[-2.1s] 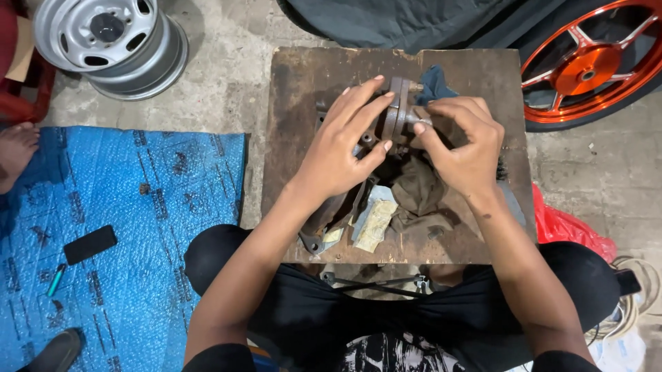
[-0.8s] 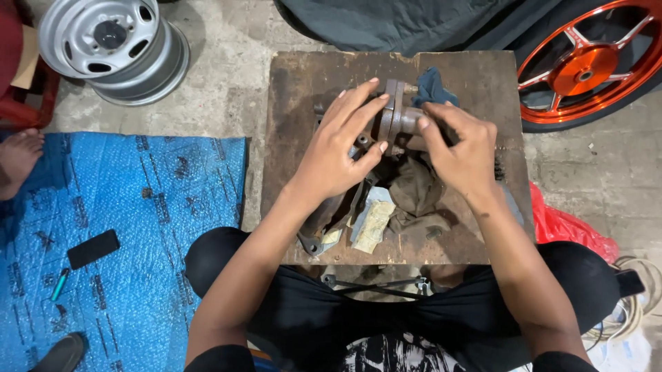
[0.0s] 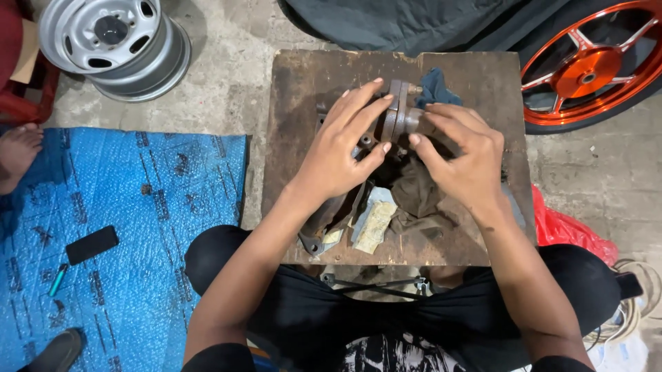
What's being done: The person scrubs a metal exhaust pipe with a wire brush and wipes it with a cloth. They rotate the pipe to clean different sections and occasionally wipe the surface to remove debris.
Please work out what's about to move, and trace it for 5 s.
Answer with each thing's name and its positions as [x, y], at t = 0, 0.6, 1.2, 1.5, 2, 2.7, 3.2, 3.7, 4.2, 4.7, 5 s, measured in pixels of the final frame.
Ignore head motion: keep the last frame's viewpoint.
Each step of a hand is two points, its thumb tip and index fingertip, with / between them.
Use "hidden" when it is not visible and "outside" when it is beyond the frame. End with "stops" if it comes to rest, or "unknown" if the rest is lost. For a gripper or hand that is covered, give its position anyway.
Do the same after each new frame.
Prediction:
right hand: [413, 130]/[424, 113] [400, 149]/[424, 115] [397, 168]/[418, 116] [394, 168]/[417, 111] [399, 165]/[408, 124] [399, 159]/[421, 103] [394, 166]/[412, 119] [406, 150]/[435, 102] [388, 162]/[422, 112] [399, 152]/[437, 101] [388, 166]/[427, 113]

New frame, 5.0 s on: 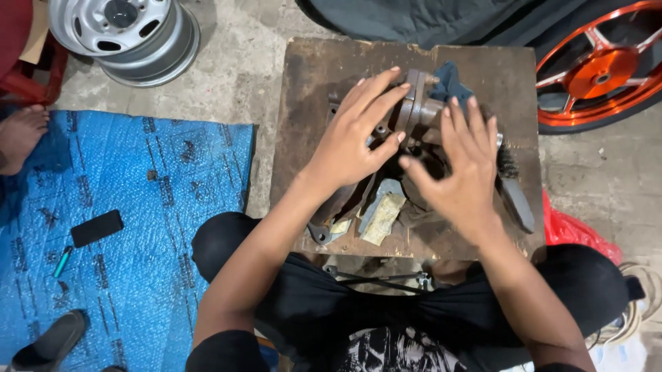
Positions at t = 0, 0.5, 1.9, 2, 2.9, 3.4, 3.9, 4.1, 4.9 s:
right hand: [402, 157]/[445, 104] [418, 142]/[466, 100] [409, 147]/[456, 96] [400, 157]/[451, 100] [400, 152]/[448, 97] [396, 152]/[440, 100] [389, 163]/[436, 106] [401, 151]/[440, 102] [400, 155]/[446, 105]

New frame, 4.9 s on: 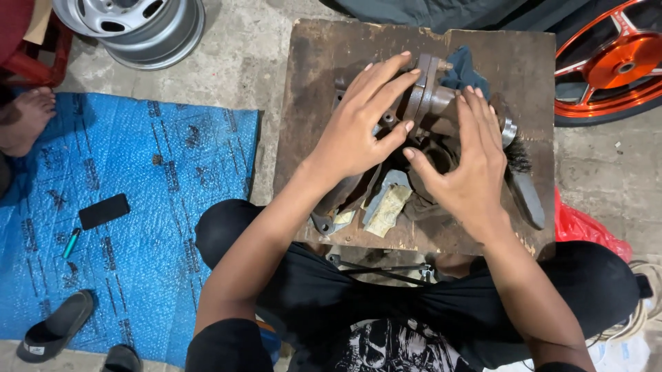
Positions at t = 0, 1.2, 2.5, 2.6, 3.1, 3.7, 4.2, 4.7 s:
right hand: [408, 147]/[459, 94] [406, 149]/[442, 102] [419, 138]/[451, 94] [429, 129]/[465, 88] [419, 138]/[455, 91] [416, 143]/[459, 92] [416, 139]/[461, 88] [410, 142]/[460, 87]

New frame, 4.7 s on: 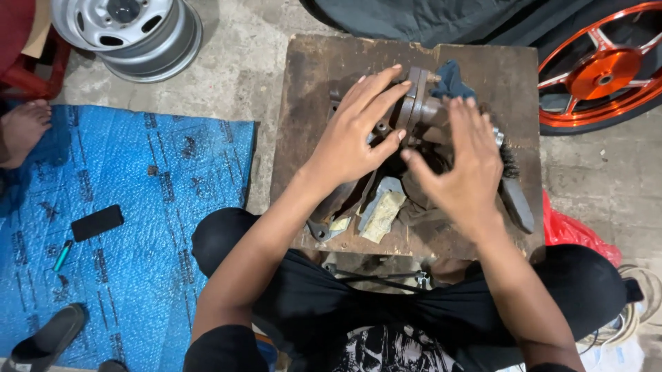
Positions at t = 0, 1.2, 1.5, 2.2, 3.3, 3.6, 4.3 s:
small brown piece of sandpaper: hidden hidden [440, 113] [452, 118] [452, 116] stops
right hand: [403, 149]/[450, 98] [402, 152]/[453, 101] [404, 156]/[452, 100] [424, 139]/[473, 90] [417, 147]/[461, 101] [420, 144]/[464, 98] [417, 150]/[460, 102]

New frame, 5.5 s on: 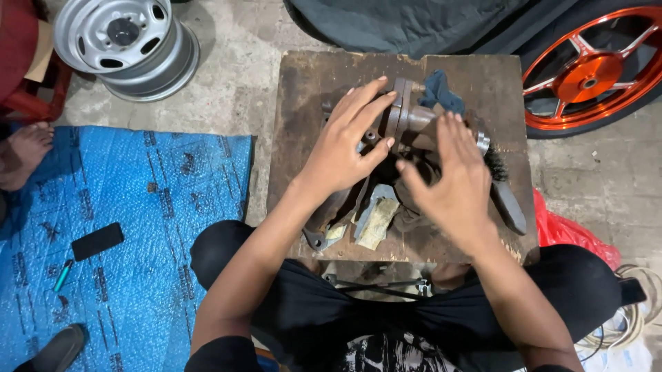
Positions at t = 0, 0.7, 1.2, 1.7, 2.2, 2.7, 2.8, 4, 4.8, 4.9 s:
small brown piece of sandpaper: [437, 115] [437, 122] [436, 123] [442, 123] [442, 124] [440, 126] [445, 127] [448, 124] [451, 143] [430, 145]
left hand: [392, 139]/[397, 94] [392, 138]/[396, 94] [392, 138]/[397, 94] [392, 137]/[397, 93] [393, 139]/[398, 95] [392, 139]/[397, 95] [393, 139]/[397, 94] [392, 139]/[398, 94] [393, 169]/[402, 151] [413, 209]/[423, 193]
right hand: [398, 161]/[436, 119] [407, 155]/[442, 122] [406, 161]/[442, 122] [414, 155]/[449, 115] [442, 146]/[451, 111] [462, 155]/[450, 125] [457, 134]/[451, 120] [445, 123]/[446, 123] [461, 143]/[454, 151] [441, 159]/[443, 157]

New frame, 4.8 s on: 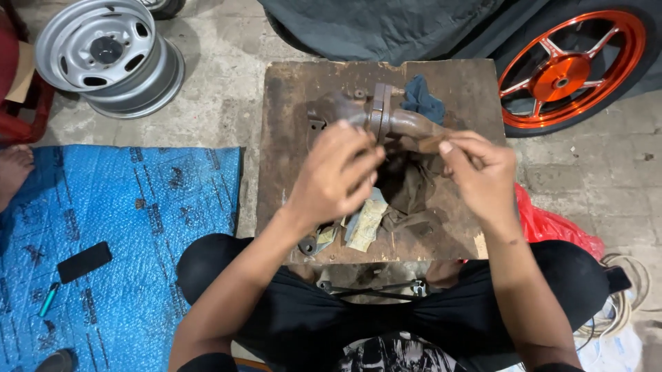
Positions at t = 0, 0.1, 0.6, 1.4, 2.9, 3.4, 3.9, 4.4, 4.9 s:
small brown piece of sandpaper: [431, 144] [411, 146] [414, 177] [420, 215] [428, 226] [423, 210] [441, 215] [427, 126] [416, 116]
left hand: [377, 171]/[384, 153] [398, 209]/[407, 192] [403, 197]/[407, 183] [407, 219]/[404, 186] [406, 224]/[408, 195] [406, 222]/[409, 196] [408, 224]/[404, 206] [418, 193]/[421, 161] [396, 148]/[390, 90]
right hand: [440, 143]/[434, 151] [423, 159]/[425, 157] [418, 186]/[414, 188] [421, 220]/[420, 219] [423, 224]/[420, 223] [419, 209]/[419, 211] [434, 224]/[431, 221] [429, 125]/[424, 119] [414, 118]/[415, 111]

